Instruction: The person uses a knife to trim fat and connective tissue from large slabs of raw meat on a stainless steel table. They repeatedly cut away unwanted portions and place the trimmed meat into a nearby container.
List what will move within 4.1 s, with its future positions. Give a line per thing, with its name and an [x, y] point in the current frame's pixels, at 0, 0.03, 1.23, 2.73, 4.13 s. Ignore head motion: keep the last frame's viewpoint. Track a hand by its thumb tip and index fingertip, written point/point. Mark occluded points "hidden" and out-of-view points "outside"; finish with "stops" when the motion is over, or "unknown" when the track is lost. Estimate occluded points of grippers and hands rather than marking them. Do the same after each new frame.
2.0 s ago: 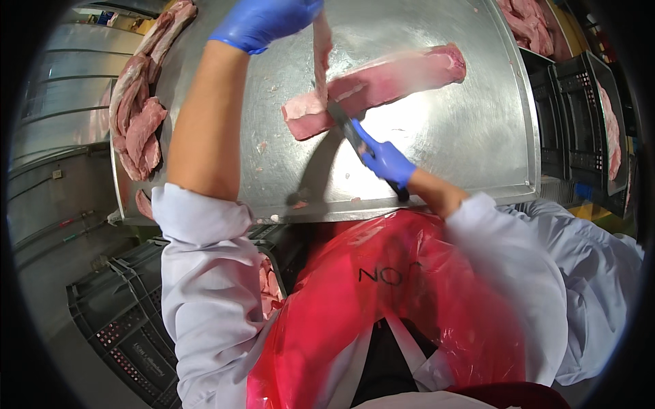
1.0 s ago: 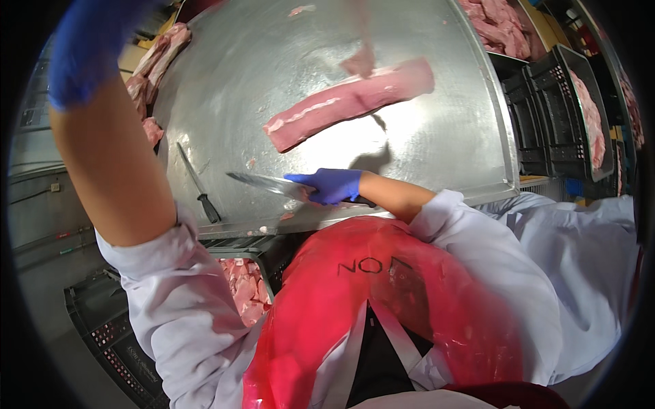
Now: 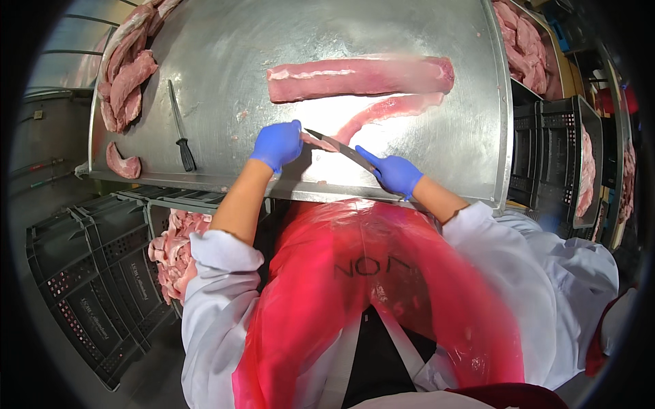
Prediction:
large black-handled knife: [357, 158] [359, 160] [447, 128] [450, 66] [422, 109]
long pink pork loin: [360, 77] [360, 77] [360, 77] [422, 74] [410, 76]
long fatty meat strip: [368, 115] [369, 116] [402, 102] hidden hidden
left hand: [298, 138]/[294, 132] [297, 141]/[293, 136] [382, 110]/[372, 101] [389, 107]/[373, 69] [307, 100]/[296, 83]
right hand: [375, 168]/[359, 147] [377, 170]/[360, 148] [441, 139]/[459, 120] [437, 71]/[455, 52] [419, 111]/[430, 86]

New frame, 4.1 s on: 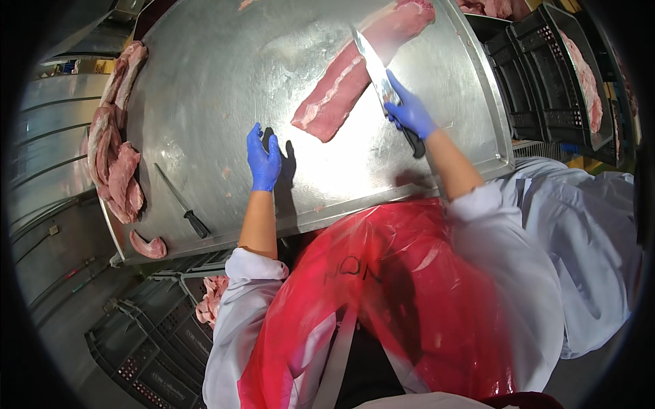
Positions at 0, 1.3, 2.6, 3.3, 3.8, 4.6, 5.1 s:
large black-handled knife: [388, 94] [377, 112] [327, 114] [299, 139] [310, 82] [415, 91] [396, 48]
long pink pork loin: [355, 67] [355, 67] [355, 67] [355, 67] [355, 67] [346, 115] [345, 112]
short thin meat trimming: hidden [334, 82] [299, 80] [235, 120] [199, 321] hidden hidden
left hand: [275, 136]/[259, 124] [341, 57]/[340, 59] [282, 62]/[282, 57] [199, 123]/[196, 117] [182, 339]/[185, 339] [356, 46]/[346, 32] [368, 40]/[361, 37]
right hand: [386, 98]/[386, 66] [374, 116]/[371, 83] [332, 129]/[328, 103] [307, 143]/[290, 119] [313, 84]/[300, 62] [400, 95]/[428, 80] [393, 55]/[416, 31]

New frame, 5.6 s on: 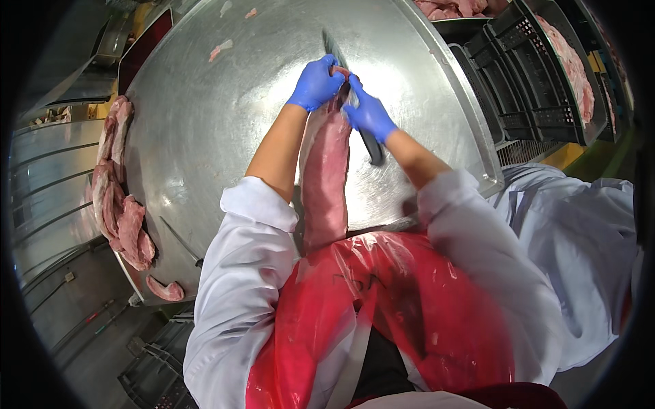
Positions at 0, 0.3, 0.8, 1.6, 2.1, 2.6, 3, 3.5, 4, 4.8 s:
large black-handled knife: [350, 97] [344, 96] [360, 170] [333, 178] [287, 235] [331, 138] [331, 167] [406, 166] [436, 142] [431, 132]
long pink pork loin: [326, 162] [325, 164] [322, 165] [297, 196] [297, 196] [297, 196] [317, 157] [331, 120] [337, 118] hidden
cut half of pork loin: hidden hidden hidden hidden hidden hidden hidden [261, 146] outside hidden
wide meat strip: hidden hidden [322, 90] [295, 121] [168, 278] [250, 361] hidden hidden hidden hidden
left hand: [340, 73]/[337, 72] [342, 73]/[338, 71] [324, 64]/[321, 64] [267, 55]/[266, 61] [111, 350]/[94, 316] [242, 386]/[235, 395] [314, 196]/[287, 179] [248, 146]/[245, 125] [346, 115]/[316, 85] outside
right hand: [351, 114]/[354, 81] [344, 113]/[346, 80] [356, 162]/[346, 128] [342, 195]/[327, 164] [301, 239]/[275, 221] [336, 146]/[319, 115] [353, 178]/[324, 157] [405, 187]/[412, 152] [428, 159]/[442, 128] [427, 152]/[435, 122]

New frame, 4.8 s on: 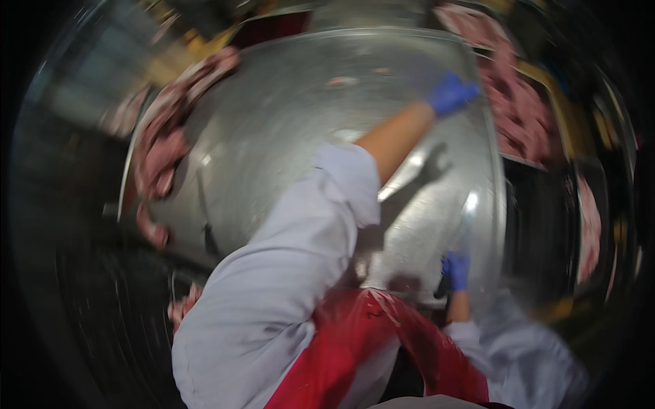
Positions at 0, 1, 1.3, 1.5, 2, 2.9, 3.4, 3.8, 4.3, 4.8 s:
large black-handled knife: [461, 240] [393, 185] [387, 182] [380, 186] [378, 188] [459, 238] [458, 233] [435, 199] [410, 147] [405, 173]
small curved meat piece: [152, 229] [150, 210] [148, 214] hidden hidden hidden hidden hidden hidden hidden
pork loin with pale fat layer: hidden hidden hidden hidden [151, 204] [362, 197] [369, 176] [370, 166] [374, 168] [377, 163]
left hand: [469, 94]/[458, 87] [169, 220]/[157, 228] [157, 200]/[155, 194] [153, 202]/[148, 199] [119, 195]/[113, 193] [370, 140]/[386, 119] [390, 148]/[387, 134] [393, 138]/[383, 108] [398, 141]/[391, 110] [393, 149]/[384, 122]
right hand: [450, 254]/[467, 235] [390, 199]/[402, 173] [388, 200]/[404, 177] [375, 194]/[391, 171] [372, 201]/[388, 177] [451, 241]/[473, 231] [448, 240]/[469, 229] [427, 202]/[447, 187] [408, 145]/[423, 126] [400, 174]/[413, 155]

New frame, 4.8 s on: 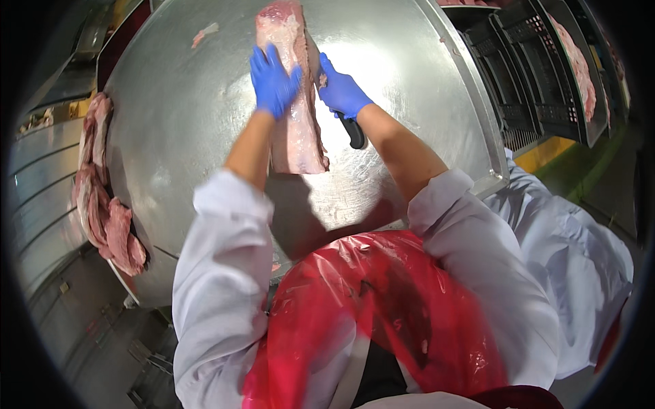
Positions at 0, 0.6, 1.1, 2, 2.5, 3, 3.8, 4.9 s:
large black-handled knife: [327, 87] [344, 198] [426, 202] [300, 80] [271, 112] [244, 170] [210, 186] [370, 91]
pork loin with pale fat layer: [292, 92] [286, 90] [292, 82] [264, 122] [258, 126] [256, 120] [256, 120] [344, 114]
long narrow meat strip: hidden hidden hidden [238, 78] [239, 74] [171, 165] [220, 384] hidden
left hand: [296, 69]/[266, 48] [300, 102]/[273, 81] [278, 92]/[276, 81] [243, 83]/[243, 80] [242, 77]/[243, 70] [130, 121]/[137, 116] outside [292, 142]/[291, 139]
right hand: [320, 93]/[324, 60] [349, 203]/[345, 168] [424, 218]/[440, 182] [298, 92]/[296, 52] [275, 125]/[262, 93] [242, 172]/[223, 145] [212, 195]/[194, 176] [366, 106]/[373, 70]

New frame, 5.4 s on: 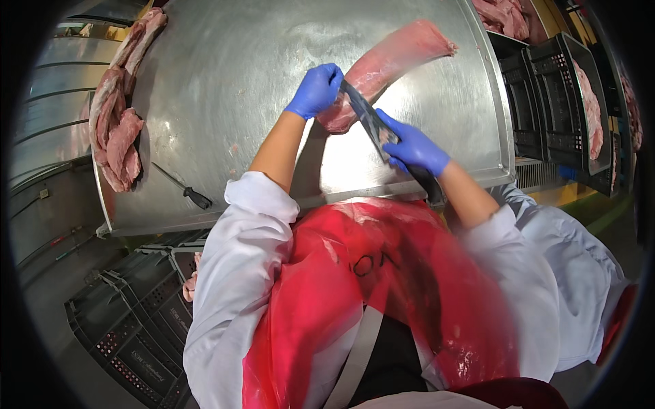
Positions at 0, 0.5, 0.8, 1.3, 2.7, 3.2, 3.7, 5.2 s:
large black-handled knife: [384, 137] [377, 83] [391, 184] [381, 174] [342, 174] [344, 115] [396, 63] [437, 108]
pork loin with pale fat layer: [381, 66] [362, 80] [362, 80] [362, 80] [362, 80] [362, 80] [355, 63] [339, 68]
left hand: [340, 78]/[336, 79] [329, 70]/[324, 63] [274, 56]/[268, 53] [274, 57]/[268, 54] [294, 123]/[293, 124] [187, 284]/[185, 277] [344, 106]/[319, 73] [389, 75]/[380, 69]
right hand: [382, 141]/[374, 106] [373, 84]/[376, 53] [403, 193]/[393, 154] [387, 175]/[376, 141] [343, 178]/[334, 147] [349, 129]/[342, 94] [387, 68]/[405, 42] [430, 108]/[448, 86]

